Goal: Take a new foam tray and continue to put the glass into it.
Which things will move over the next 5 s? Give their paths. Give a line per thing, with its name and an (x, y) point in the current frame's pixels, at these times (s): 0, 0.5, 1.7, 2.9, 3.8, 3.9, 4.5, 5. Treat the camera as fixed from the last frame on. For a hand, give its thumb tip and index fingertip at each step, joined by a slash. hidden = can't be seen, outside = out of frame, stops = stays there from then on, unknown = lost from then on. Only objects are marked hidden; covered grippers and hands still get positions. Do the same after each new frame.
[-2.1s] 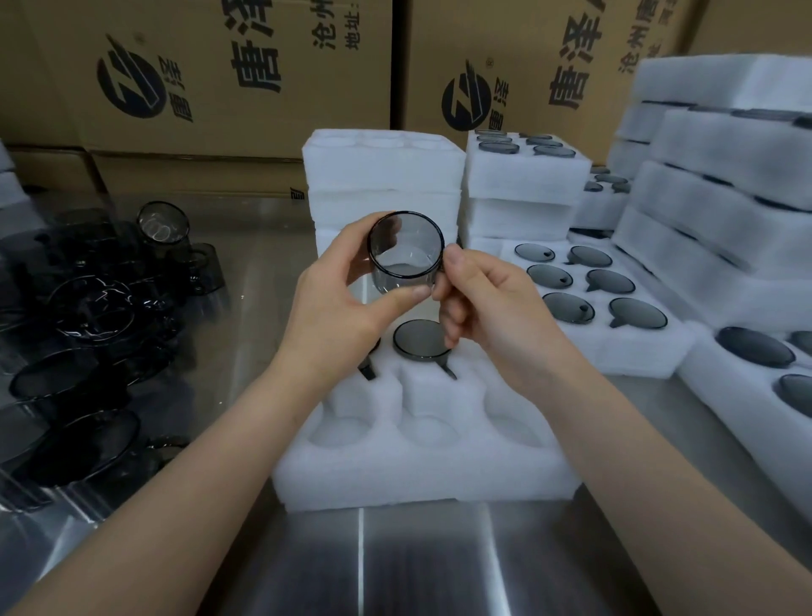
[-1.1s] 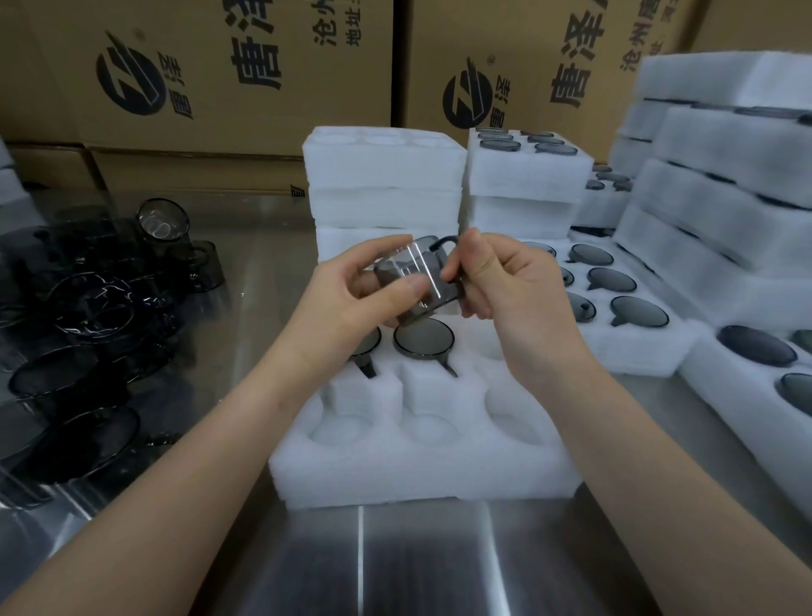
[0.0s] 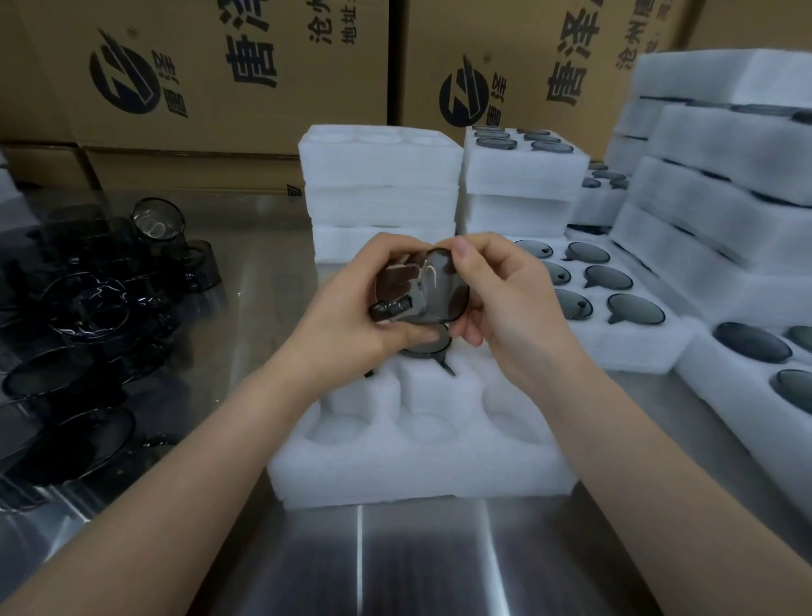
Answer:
smoky glass cup with handle: (421, 288) (418, 290) (417, 293) (421, 295) (426, 291) (429, 292) (441, 272) (471, 282)
left hand: (440, 333)/(430, 253) (429, 332)/(430, 254) (442, 333)/(428, 224) (449, 321)/(428, 224) (450, 322)/(426, 217) (446, 323)/(424, 219) (443, 306)/(414, 196) (379, 294)/(386, 274)
right hand: (453, 244)/(442, 259) (414, 277)/(439, 260) (416, 253)/(419, 259) (437, 242)/(402, 269) (438, 250)/(434, 249) (442, 243)/(439, 249) (459, 236)/(454, 206) (477, 257)/(479, 224)

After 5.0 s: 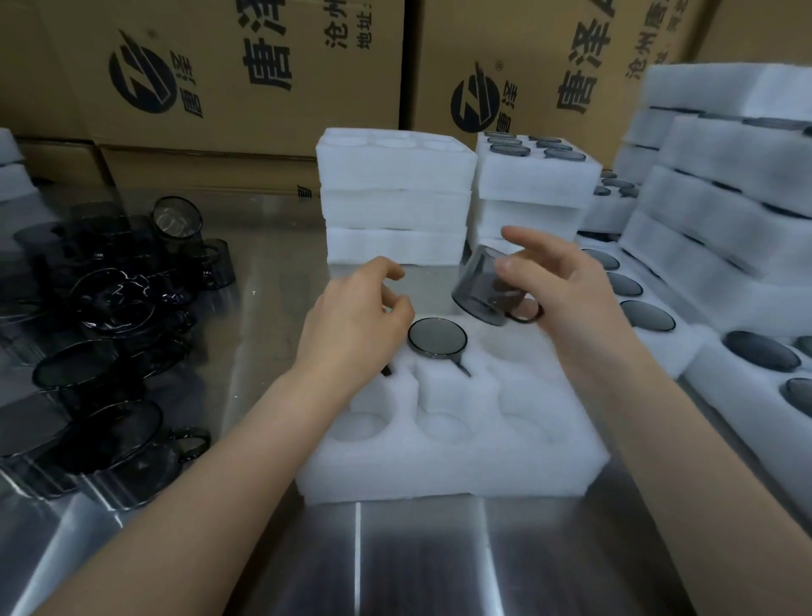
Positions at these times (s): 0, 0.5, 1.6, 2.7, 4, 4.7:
smoky glass cup with handle: (488, 286) (508, 324) (499, 337) (503, 342) stops
smoky glass cup with handle: (213, 264) (213, 264) (213, 264) (212, 257) (463, 268) (466, 291)
left hand: (397, 295)/(403, 276) (395, 302)/(409, 305) (398, 305)/(409, 316) (252, 278)/(223, 262) (431, 287)/(448, 257) (462, 332)/(459, 250)
right hand: (496, 261)/(497, 230) (503, 308)/(496, 284) (485, 335)/(463, 299) (488, 323)/(461, 296) (505, 249)/(491, 227) (493, 263)/(478, 272)

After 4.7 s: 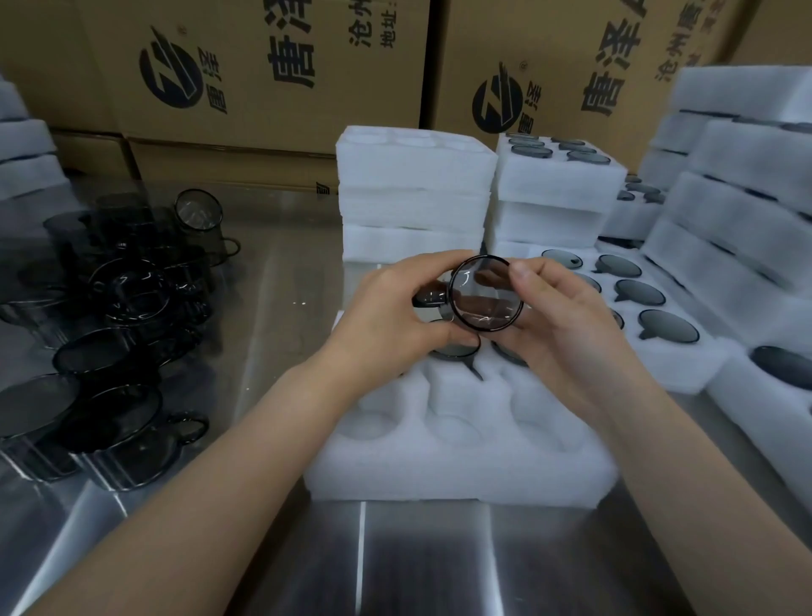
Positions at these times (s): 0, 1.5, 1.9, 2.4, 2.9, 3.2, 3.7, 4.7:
smoky glass cup with handle: (482, 293) (473, 285) (493, 319) (486, 306) (480, 285) (482, 307) (489, 302) (488, 310)
left hand: (476, 335)/(476, 252) (474, 326)/(475, 251) (483, 351)/(495, 266) (480, 330)/(493, 254) (486, 328)/(464, 245) (483, 342)/(490, 258) (491, 346)/(488, 255) (493, 351)/(489, 260)
right hand: (510, 266)/(495, 275) (506, 278)/(469, 260) (499, 273)/(505, 289) (466, 310)/(491, 243) (501, 268)/(486, 237) (473, 305)/(494, 278) (523, 264)/(493, 269) (513, 255)/(520, 284)

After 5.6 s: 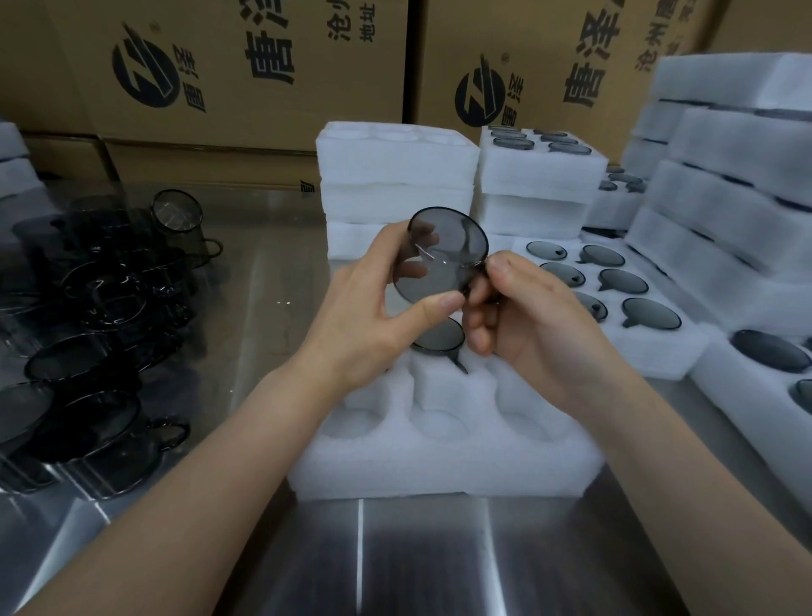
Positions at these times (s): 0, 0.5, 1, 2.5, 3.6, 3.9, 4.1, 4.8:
smoky glass cup with handle: (440, 257) (431, 263) (443, 268) (474, 288) (477, 287) (468, 283) (462, 288) (466, 299)
left hand: (458, 293)/(436, 237) (421, 246)/(422, 279) (454, 268)/(439, 272) (472, 332)/(466, 242) (462, 326)/(477, 207) (492, 342)/(456, 201) (489, 333)/(449, 203) (477, 342)/(481, 240)
right hand: (484, 262)/(476, 301) (472, 285)/(453, 278) (506, 241)/(481, 295) (500, 239)/(476, 228) (497, 233)/(437, 239) (469, 278)/(462, 237) (451, 298)/(446, 254) (468, 267)/(454, 271)

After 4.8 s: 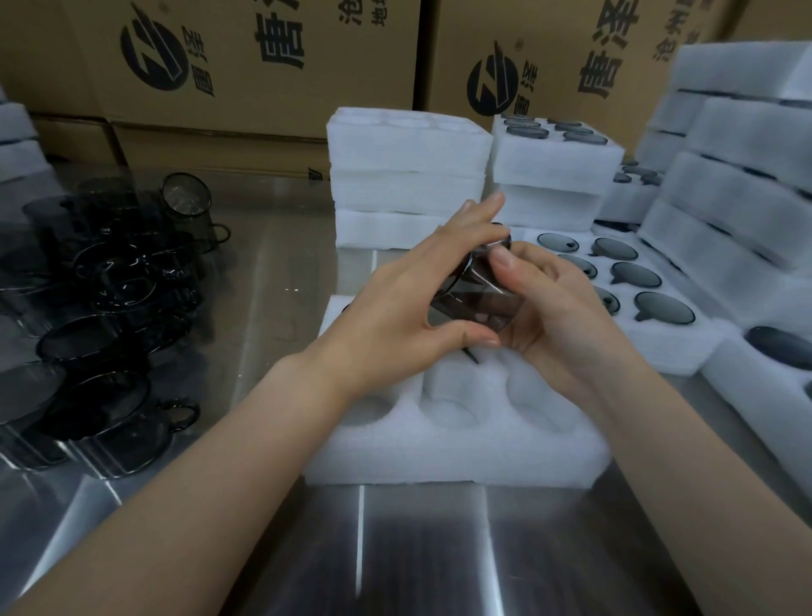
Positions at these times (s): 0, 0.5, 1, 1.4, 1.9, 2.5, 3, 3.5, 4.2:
smoky glass cup with handle: (480, 287) (474, 283) (427, 336) (350, 369) (348, 372) (352, 364) (355, 367) (353, 374) (361, 363)
left hand: (489, 332)/(496, 227) (489, 323)/(499, 211) (344, 268)/(362, 275) (347, 271)/(360, 286) (345, 269)/(356, 279) (346, 269)/(357, 282) (348, 272)/(357, 283) (345, 266)/(346, 278) (373, 306)/(348, 324)
right hand: (483, 254)/(468, 259) (493, 240)/(458, 243) (425, 290)/(415, 269) (287, 338)/(318, 323) (291, 349)/(324, 314) (302, 359)/(337, 314) (312, 371)/(349, 357) (313, 378)/(348, 360) (305, 364)/(339, 310)

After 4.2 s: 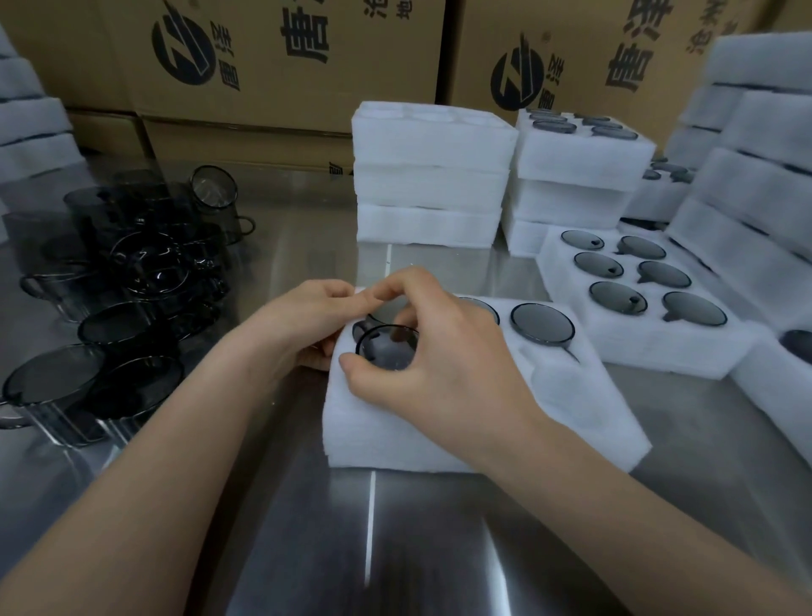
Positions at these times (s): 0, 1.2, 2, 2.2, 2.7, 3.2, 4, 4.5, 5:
smoky glass cup with handle: (387, 356) (382, 363) (380, 361) (381, 361) (387, 371) stops
left hand: (397, 300)/(371, 317) (359, 353)/(391, 320) (349, 343)/(394, 315) (372, 334)/(392, 311) (388, 324)/(394, 317) (392, 355)/(407, 349) (400, 351)/(408, 348) (474, 314)/(458, 259) (469, 313)/(461, 254)
right hand: (334, 354)/(367, 302) (341, 363)/(349, 332) (341, 365)/(358, 348) (342, 364)/(365, 347) (427, 306)/(393, 305) (400, 343)/(408, 353) (424, 363)/(406, 350) (468, 284)/(447, 260) (465, 288)/(453, 250)

